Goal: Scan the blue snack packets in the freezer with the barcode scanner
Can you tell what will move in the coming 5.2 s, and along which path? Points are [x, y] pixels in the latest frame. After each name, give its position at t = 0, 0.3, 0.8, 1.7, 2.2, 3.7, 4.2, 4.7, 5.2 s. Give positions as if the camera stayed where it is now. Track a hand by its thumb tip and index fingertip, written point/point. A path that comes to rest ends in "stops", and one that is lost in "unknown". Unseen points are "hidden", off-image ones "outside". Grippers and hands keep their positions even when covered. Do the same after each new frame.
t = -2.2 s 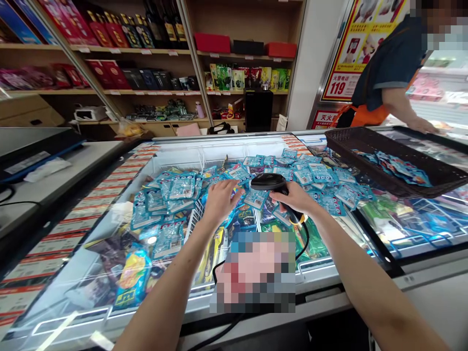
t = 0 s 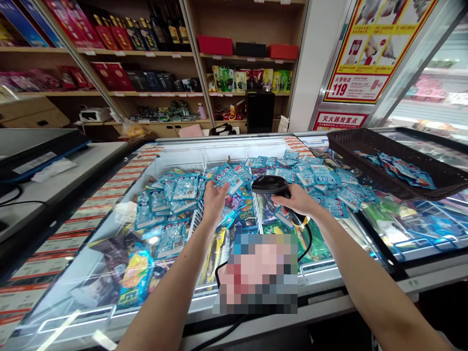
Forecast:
blue snack packet: [229, 180] [229, 180] [231, 180] [188, 182] stops
blue snack packet: hidden hidden hidden hidden [216, 180] [224, 177] stops
left hand: [230, 184]/[223, 185] [230, 184]/[223, 187] [230, 184]/[221, 188] [196, 184]/[195, 169] [221, 186]/[224, 176] [221, 177]/[214, 176] stops

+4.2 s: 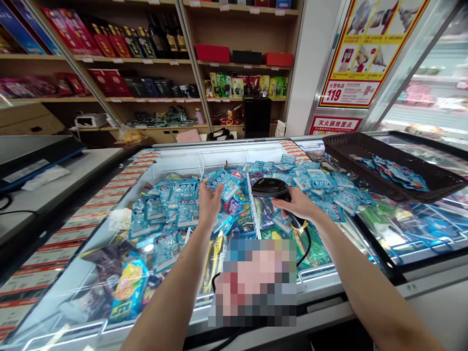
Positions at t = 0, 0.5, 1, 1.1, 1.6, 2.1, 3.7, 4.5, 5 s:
black barcode scanner: [276, 191] [275, 191] [277, 190] [277, 190] [287, 185] [292, 180] [280, 191] [276, 194] [276, 193]
blue snack packet: [224, 185] [224, 185] [222, 183] [218, 182] [176, 188] [174, 198] stops
blue snack packet: hidden hidden hidden hidden hidden [249, 167] hidden [233, 187] [234, 186]
left hand: [222, 186]/[215, 181] [222, 186]/[214, 181] [222, 184]/[213, 181] [219, 183]/[212, 180] [195, 186]/[198, 174] [254, 167]/[256, 161] unknown
right hand: [274, 203]/[277, 207] [273, 204]/[277, 209] [274, 202]/[277, 205] [274, 202]/[277, 206] [283, 192]/[285, 199] [288, 185]/[289, 193] [277, 200]/[280, 205] [274, 205]/[277, 207] [274, 206]/[279, 208]

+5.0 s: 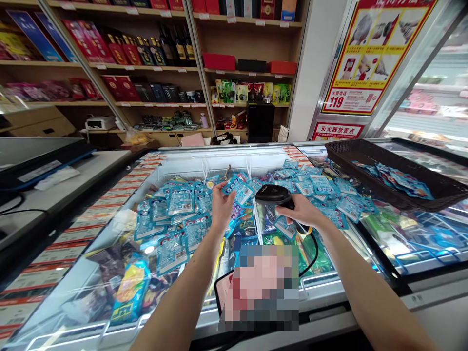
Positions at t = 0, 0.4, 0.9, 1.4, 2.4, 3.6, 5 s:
black barcode scanner: [279, 198] [280, 199] [280, 199] [282, 196] [284, 195] [282, 200] [291, 194]
blue snack packet: [238, 190] [208, 196] [200, 207] [191, 204] stops
blue snack packet: hidden hidden [253, 187] [253, 187] [242, 188] [237, 187] [233, 188]
left hand: [236, 191]/[227, 185] [203, 189]/[197, 174] [221, 199]/[215, 188] [211, 200]/[207, 189] [244, 192]/[238, 187] [236, 190]/[231, 186] [230, 187]/[227, 186]
right hand: [278, 210]/[282, 213] [278, 210]/[283, 214] [278, 209]/[282, 212] [281, 207]/[285, 211] [281, 205]/[283, 209] [279, 212]/[284, 214] [287, 204]/[289, 210]

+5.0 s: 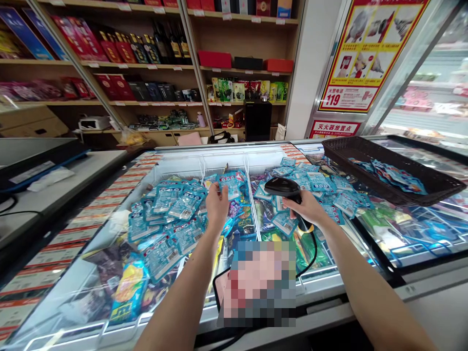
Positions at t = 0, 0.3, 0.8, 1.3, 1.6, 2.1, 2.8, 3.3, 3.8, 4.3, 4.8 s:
black barcode scanner: [287, 191] [292, 188] [297, 186] [297, 185] [294, 188] [293, 189] [286, 193] [282, 196] [281, 196] [284, 194] [285, 193]
blue snack packet: [230, 186] [194, 190] [189, 208] [189, 208] [189, 208] [189, 208] [189, 208] [189, 208] [189, 208] [189, 208] hidden
blue snack packet: hidden hidden [268, 185] [269, 187] [264, 193] [259, 196] [238, 184] [238, 183] [238, 184] [235, 182] [201, 190]
left hand: [227, 186]/[224, 184] [197, 187]/[189, 177] [250, 192]/[254, 183] [264, 200]/[268, 192] [258, 202]/[256, 203] [256, 205]/[254, 187] [238, 188]/[232, 186] [238, 187]/[231, 187] [238, 188]/[232, 186] [233, 186]/[228, 183] [217, 189]/[207, 174]
right hand: [284, 201]/[286, 207] [288, 195]/[290, 204] [291, 191]/[293, 200] [292, 191]/[293, 201] [289, 194]/[290, 202] [287, 195]/[289, 201] [281, 203]/[284, 207] [278, 207]/[283, 212] [278, 208]/[283, 212] [280, 205]/[283, 209] [281, 203]/[283, 206]

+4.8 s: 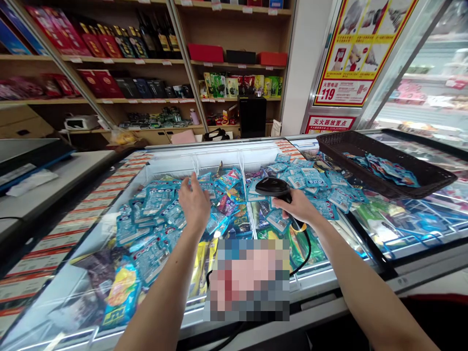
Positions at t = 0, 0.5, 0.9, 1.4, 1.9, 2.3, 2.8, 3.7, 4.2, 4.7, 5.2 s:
blue snack packet: [192, 190] [181, 215] [181, 215] [181, 215] [181, 215] [181, 215] [181, 215] [181, 215] [181, 215] [181, 215] hidden
blue snack packet: hidden [255, 188] [255, 188] [247, 191] [236, 185] [231, 184] [230, 183] [229, 181] [229, 181] [229, 181] [204, 186]
left hand: [209, 189]/[197, 173] [227, 195]/[233, 186] [249, 199]/[252, 193] [246, 198]/[240, 184] [237, 192]/[234, 192] [228, 186]/[221, 197] [230, 188]/[223, 196] [228, 187]/[224, 194] [228, 187]/[226, 193] [228, 187]/[223, 196] [207, 186]/[198, 175]
right hand: [274, 201]/[277, 204] [277, 197]/[281, 203] [276, 198]/[280, 204] [275, 201]/[280, 205] [275, 201]/[280, 205] [274, 204]/[279, 206] [272, 207]/[278, 210] [273, 206]/[277, 209] [271, 204]/[275, 210] [273, 197]/[274, 201] [274, 191]/[274, 195]

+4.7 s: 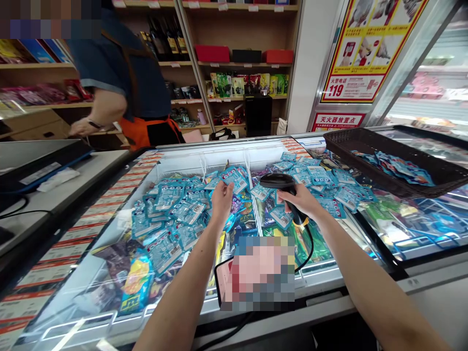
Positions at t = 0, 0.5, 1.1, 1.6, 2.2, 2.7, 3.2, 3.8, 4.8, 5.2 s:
black barcode scanner: [284, 186] [284, 184] [284, 184] [284, 186] [279, 189] [274, 192] [274, 193] [273, 193] [268, 191] [266, 187]
blue snack packet: [235, 178] [212, 183] [213, 188] [213, 188] hidden hidden hidden hidden hidden hidden
blue snack packet: [261, 192] [261, 192] [263, 190] [254, 191] [225, 185] [228, 185] stops
left hand: [234, 184]/[229, 193] [214, 183]/[206, 172] [259, 192]/[261, 185] [257, 200]/[248, 185] [228, 188]/[217, 193] [229, 189]/[220, 192] stops
right hand: [279, 194]/[279, 198] [280, 188]/[280, 193] [280, 187]/[280, 192] [280, 189]/[279, 193] [276, 197]/[277, 201] [272, 204]/[276, 207] [270, 205]/[275, 208] [271, 205]/[275, 209] [264, 200]/[269, 206] [262, 194]/[265, 198]

